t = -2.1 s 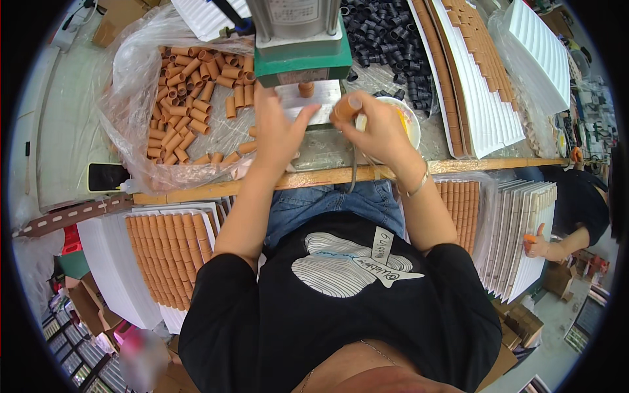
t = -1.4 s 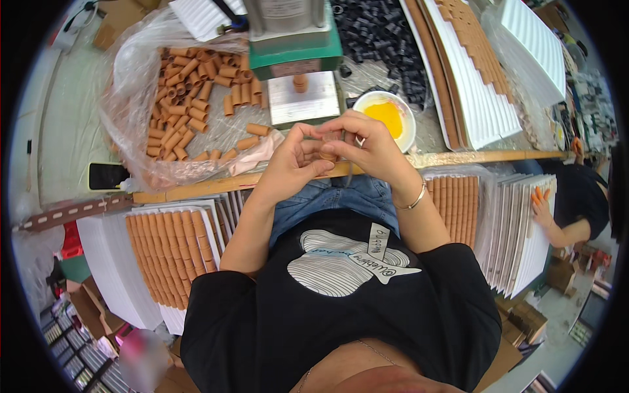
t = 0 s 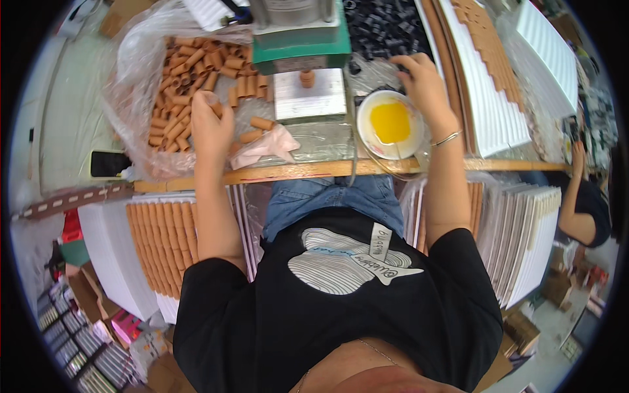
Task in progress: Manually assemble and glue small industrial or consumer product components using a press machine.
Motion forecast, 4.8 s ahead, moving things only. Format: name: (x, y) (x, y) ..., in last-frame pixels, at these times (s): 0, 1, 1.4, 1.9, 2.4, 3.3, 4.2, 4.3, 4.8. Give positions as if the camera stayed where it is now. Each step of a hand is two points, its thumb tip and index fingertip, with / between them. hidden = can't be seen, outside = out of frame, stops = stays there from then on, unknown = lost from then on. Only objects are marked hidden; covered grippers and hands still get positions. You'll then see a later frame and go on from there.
brown capped tube: (319, 152) (311, 135) (330, 137) (346, 144) (321, 124) (288, 81) (305, 143) (310, 148) (266, 137)
brown capped tube: (308, 79) (308, 79) (308, 79) (308, 79) (308, 79) (308, 79) (318, 130) (315, 132) (272, 121)
brown tube: (215, 107) (341, 131) (356, 131) (367, 131) (349, 115) (325, 89) (308, 83) stops
black plastic insert: hidden (383, 119) (387, 122) (377, 125) (358, 111) hidden hidden hidden hidden
brown cap with clear tip: hidden hidden hidden hidden (507, 88) (336, 77) (307, 75) stops
left hand: (236, 103)/(219, 98) (340, 142)/(338, 111) (351, 132)/(354, 118) (363, 139)/(366, 119) (349, 127)/(345, 108) (302, 86)/(289, 64) (329, 141)/(317, 123) (324, 138)/(312, 123) (207, 114)/(202, 103)
right hand: (397, 75)/(393, 63) (389, 124)/(392, 122) (395, 126)/(392, 121) (399, 130)/(405, 118) (494, 83)/(503, 88) (323, 99)/(328, 88) (324, 125)/(333, 120) (321, 124)/(335, 122) (375, 81)/(373, 76)

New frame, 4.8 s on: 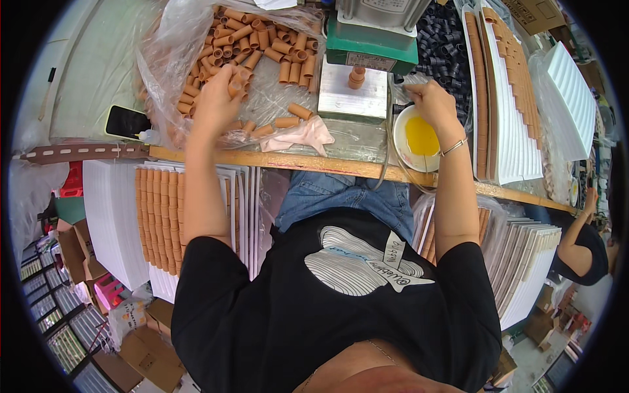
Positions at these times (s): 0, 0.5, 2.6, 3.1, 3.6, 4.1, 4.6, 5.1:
brown capped tube: (306, 124) (263, 106) (341, 124) (326, 101) (298, 107) (346, 146) (275, 154) (159, 297)
brown capped tube: (315, 109) (273, 91) (349, 106) (328, 86) (301, 91) (355, 127) (284, 139) (162, 289)
brown tube: (356, 82) (356, 82) (356, 82) (356, 82) (322, 101) (370, 130) (304, 138) (170, 292)
brown cap with clear tip: (359, 72) (359, 72) (359, 72) (359, 72) (326, 94) (316, 111) (306, 128) (164, 285)
brown tube: (241, 77) (292, 95) (378, 105) (380, 106) (355, 81) stops
black plastic insert: hidden (413, 69) (393, 119) hidden hidden hidden hidden hidden
brown cap with clear tip: hidden hidden (416, 127) (395, 99) (358, 73) stops
left hand: (244, 89)/(241, 77) (291, 108)/(285, 89) (373, 108)/(357, 95) (350, 98)/(336, 84) (326, 108)/(308, 85) (373, 144)/(357, 121) (310, 149)/(290, 130) (178, 294)/(171, 292)
right hand: (413, 93)/(412, 88) (407, 73)/(409, 71) (401, 141)/(416, 111) (376, 118)/(381, 105) (361, 106)/(373, 81) (376, 130)/(389, 122) (441, 47)/(456, 47) (435, 1)/(433, 5)

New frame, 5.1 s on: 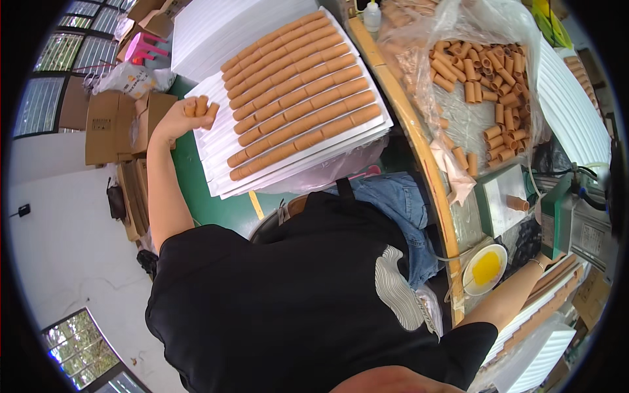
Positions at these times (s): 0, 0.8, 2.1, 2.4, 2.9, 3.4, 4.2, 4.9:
brown capped tube: (190, 108) (206, 136) (224, 136) hidden hidden hidden hidden hidden
brown capped tube: (201, 106) (220, 129) (220, 125) hidden hidden hidden hidden hidden
brown tube: (209, 119) (225, 152) (225, 152) hidden hidden hidden hidden hidden
brown cap with clear tip: (213, 108) (233, 147) (233, 147) hidden hidden hidden hidden hidden
brown tube: hidden hidden hidden hidden hidden (496, 235) (490, 256) (492, 247)
black plastic insert: hidden hidden hidden hidden (491, 293) (492, 258) (498, 266) (495, 247)
left hand: (209, 127)/(204, 117) (222, 135)/(215, 125) (210, 126)/(204, 110) (221, 108)/(212, 99) (427, 61)/(438, 57) (496, 222)/(497, 231) (481, 256)/(493, 250) (486, 247)/(500, 239)
right hand: (565, 204)/(561, 203) (573, 202)/(572, 202) (540, 279)/(535, 277) (529, 282)/(526, 277) (489, 296)/(492, 294) (487, 264)/(490, 263) (495, 274)/(497, 273) (508, 328)/(505, 336)

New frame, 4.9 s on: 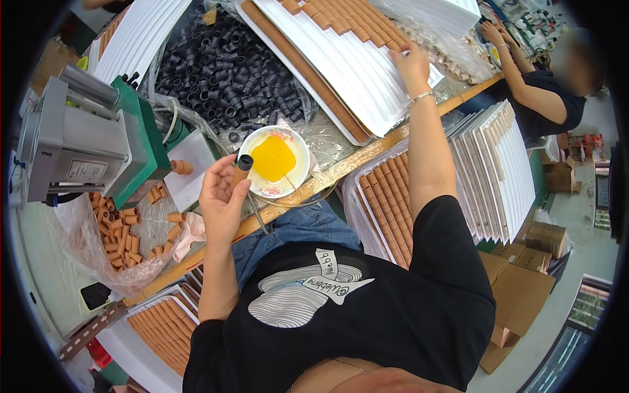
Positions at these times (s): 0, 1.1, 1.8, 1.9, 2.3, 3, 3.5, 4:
brown tube: (184, 168) (184, 168) (197, 222) (206, 220) (180, 206) (146, 220) (214, 209) (230, 195)
brown cap with clear tip: (175, 166) (175, 166) (187, 208) (200, 210) (176, 199) (145, 216) (214, 204) (234, 191)
brown tube: (239, 177) (224, 193) (183, 167) stops
brown cap with clear tip: (404, 49) (223, 189) (176, 165) stops
brown tube: hidden hidden hidden hidden hidden (156, 204) (232, 190) (246, 177)
black plastic insert: hidden hidden hidden hidden hidden (296, 90) (266, 151) (249, 174)
left hand: (245, 179)/(234, 160) (213, 197)/(191, 179) (190, 218)/(180, 187) (212, 223)/(196, 190) (195, 203)/(173, 193) (163, 210)/(153, 202) (242, 203)/(232, 185) (253, 190)/(243, 172)
right hand: (394, 50)/(407, 49) (233, 202)/(225, 188) (207, 198)/(201, 171) (208, 215)/(202, 204) (230, 161)/(234, 140) (289, 97)/(293, 92) (275, 156)/(273, 151) (259, 182)/(260, 173)

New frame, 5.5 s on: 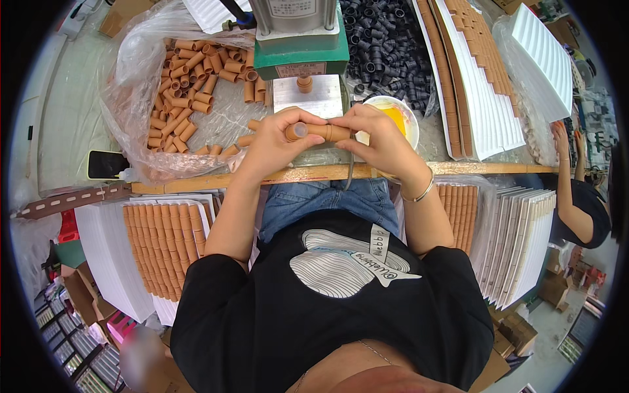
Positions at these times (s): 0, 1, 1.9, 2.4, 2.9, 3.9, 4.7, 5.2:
brown tube: (294, 133) (298, 151) (264, 142) (246, 137) (285, 148) (348, 148) (341, 136) (296, 133)
brown cap with clear tip: (300, 130) (303, 142) (257, 128) (234, 122) (272, 131) (335, 130) (326, 120) (288, 128)
brown tube: (305, 86) (322, 153) (273, 128) (249, 116) (290, 130) (350, 131) (346, 118) (304, 118)
brown cap with clear tip: (305, 78) (327, 138) (268, 117) (239, 108) (279, 120) (341, 121) (333, 107) (288, 112)
brown tube: (316, 131) (309, 85) stops
brown cap with clear tip: (339, 134) (308, 78) stops
brown tube: hidden hidden hidden (264, 110) (306, 123) (376, 123) (365, 111) (334, 117)
black plastic insert: hidden hidden (400, 80) (371, 84) (427, 108) (392, 123) (378, 118) hidden
brown cap with clear tip: hidden hidden hidden hidden hidden hidden (525, 116) (360, 125)
left hand: (322, 142)/(321, 124) (320, 159)/(319, 135) (197, 108)/(197, 100) (252, 116)/(263, 101) (292, 125)/(306, 112) (362, 123)/(362, 121) (354, 113)/(347, 103) (329, 124)/(310, 108)
right hand: (341, 148)/(334, 125) (329, 140)/(321, 131) (399, 81)/(400, 77) (371, 87)/(372, 87) (440, 110)/(430, 94) (401, 136)/(405, 129) (519, 116)/(526, 116) (355, 140)/(356, 113)

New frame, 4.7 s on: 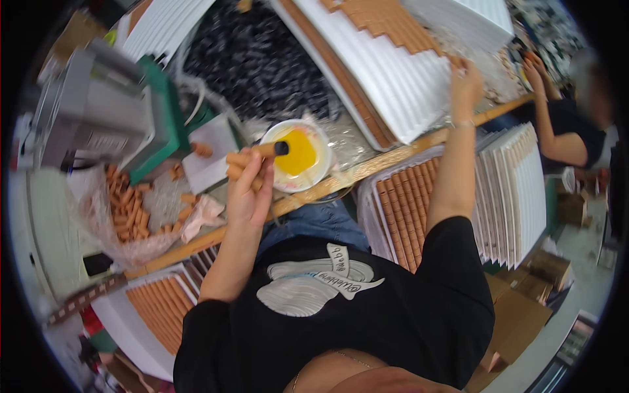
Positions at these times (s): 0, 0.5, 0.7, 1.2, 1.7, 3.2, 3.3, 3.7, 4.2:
brown tube: (252, 182) (206, 201) (210, 203) (186, 197) (207, 234) (201, 364) (199, 362) (194, 362) (194, 358)
brown cap with clear tip: (235, 172) (202, 198) (214, 199) (176, 185) (209, 224) hidden hidden hidden (189, 352)
brown tube: (251, 163) (210, 183) (213, 185) (178, 179) (210, 216) (197, 361) (196, 358) stops
brown cap with clear tip: (234, 159) (196, 184) (206, 185) (169, 170) (210, 207) hidden hidden (194, 350) (195, 350)
brown tube: (204, 151) (204, 151) (204, 151) (190, 172) (226, 218) (200, 358) stops
brown cap with clear tip: (197, 147) (197, 147) (197, 147) (175, 165) (223, 205) hidden hidden (199, 352) (199, 352)
brown tube: (261, 150) (225, 177) (238, 176) (212, 145) (205, 148) stops
brown cap with clear tip: (456, 62) (243, 177) (233, 170) (207, 140) (195, 146) stops
left hand: (253, 156)/(248, 148) (229, 182)/(210, 174) (227, 182)/(206, 176) (191, 179)/(176, 163) (235, 231)/(215, 209) (204, 361)/(198, 361) (208, 359)/(200, 359) (194, 356)/(190, 355) (190, 370)/(186, 367)
right hand: (451, 65)/(460, 60) (257, 185)/(245, 162) (247, 177)/(238, 163) (220, 154)/(216, 131) (233, 205)/(229, 196) (216, 273)/(216, 271) (217, 275)/(217, 272) (220, 273)/(219, 269) (223, 270)/(223, 268)

